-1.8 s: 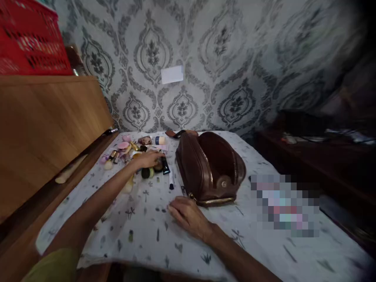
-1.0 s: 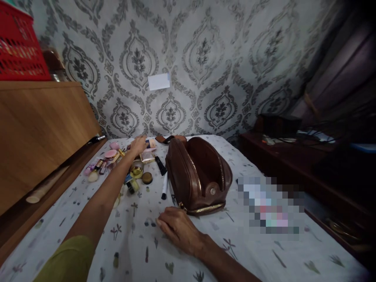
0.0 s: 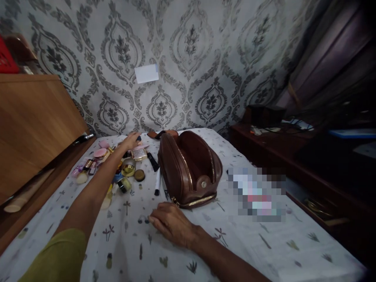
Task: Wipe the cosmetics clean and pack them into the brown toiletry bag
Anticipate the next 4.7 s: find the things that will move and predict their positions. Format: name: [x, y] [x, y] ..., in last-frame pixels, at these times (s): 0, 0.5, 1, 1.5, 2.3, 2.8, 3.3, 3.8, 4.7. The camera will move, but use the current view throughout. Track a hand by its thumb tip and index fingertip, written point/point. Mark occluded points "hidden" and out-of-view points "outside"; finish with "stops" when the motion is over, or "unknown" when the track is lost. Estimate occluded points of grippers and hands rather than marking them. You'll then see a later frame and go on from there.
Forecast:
blue cloth: [118, 178] [118, 178] [118, 178] [118, 178] [118, 178] [80, 191] [98, 182] [89, 191] [89, 191]
left hand: [141, 141]/[143, 135] [155, 180]/[161, 164] [147, 164]/[147, 160] [127, 175]/[132, 163] [105, 173]/[107, 173] [79, 165]/[84, 165] [103, 181]/[108, 173] [125, 176]/[125, 171] [137, 164]/[139, 157]

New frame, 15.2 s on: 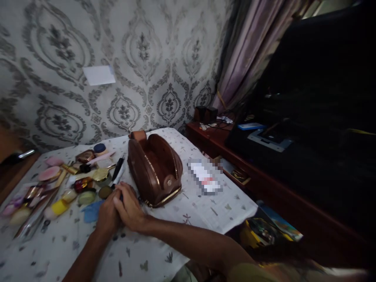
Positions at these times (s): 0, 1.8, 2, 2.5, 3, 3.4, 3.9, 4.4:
blue cloth: [92, 212] [35, 188] [45, 180] [77, 149] [49, 179] [58, 174] [61, 173] [85, 165]
dark red cosmetic case: hidden hidden hidden [82, 146] [54, 171] [58, 186] stops
left hand: [124, 199]/[129, 193] [49, 166]/[38, 163] [63, 157]/[59, 153] [80, 154]/[78, 147] [59, 178]/[49, 174] [64, 171]/[56, 171] [68, 172]/[58, 173] [89, 161]/[93, 159]
right hand: [116, 198]/[115, 185] [110, 188]/[108, 184] [109, 188]/[108, 185] [111, 188]/[108, 185] [109, 189]/[108, 186] [111, 192]/[109, 189] [116, 198]/[111, 194] [112, 202]/[108, 203]

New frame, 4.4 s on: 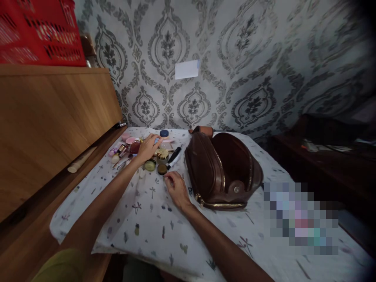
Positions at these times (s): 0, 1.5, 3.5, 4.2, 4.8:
blue cloth: [156, 141] [152, 136] [151, 170] [158, 180] [150, 173]
red jar with rose-gold lid: hidden hidden [148, 179] [151, 182] [159, 177]
left hand: [160, 139]/[161, 139] [152, 137]/[152, 131] [156, 166]/[156, 160] [161, 181]/[161, 175] [147, 166]/[149, 170]
right hand: [167, 179]/[163, 178] [167, 180]/[162, 179] [151, 191]/[155, 178] [148, 197]/[156, 184] [155, 192]/[160, 179]

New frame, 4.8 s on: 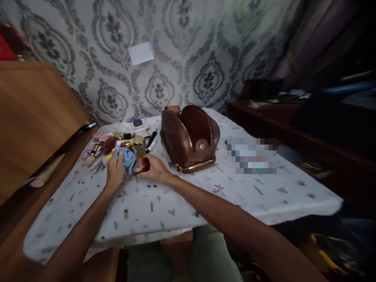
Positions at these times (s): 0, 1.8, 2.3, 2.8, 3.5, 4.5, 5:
blue cloth: [126, 159] [125, 165] [129, 168] [134, 171] [129, 164] stops
red jar with rose-gold lid: [142, 165] [137, 171] [137, 170] [140, 168] [139, 168] [144, 162] [146, 160]
left hand: [121, 152]/[125, 157] [129, 158]/[133, 159] unknown
right hand: [136, 175]/[139, 162] [136, 179]/[133, 162] [135, 180]/[132, 160] [134, 180]/[135, 159] [137, 178]/[134, 161] [137, 171]/[141, 158] [136, 166]/[143, 159]

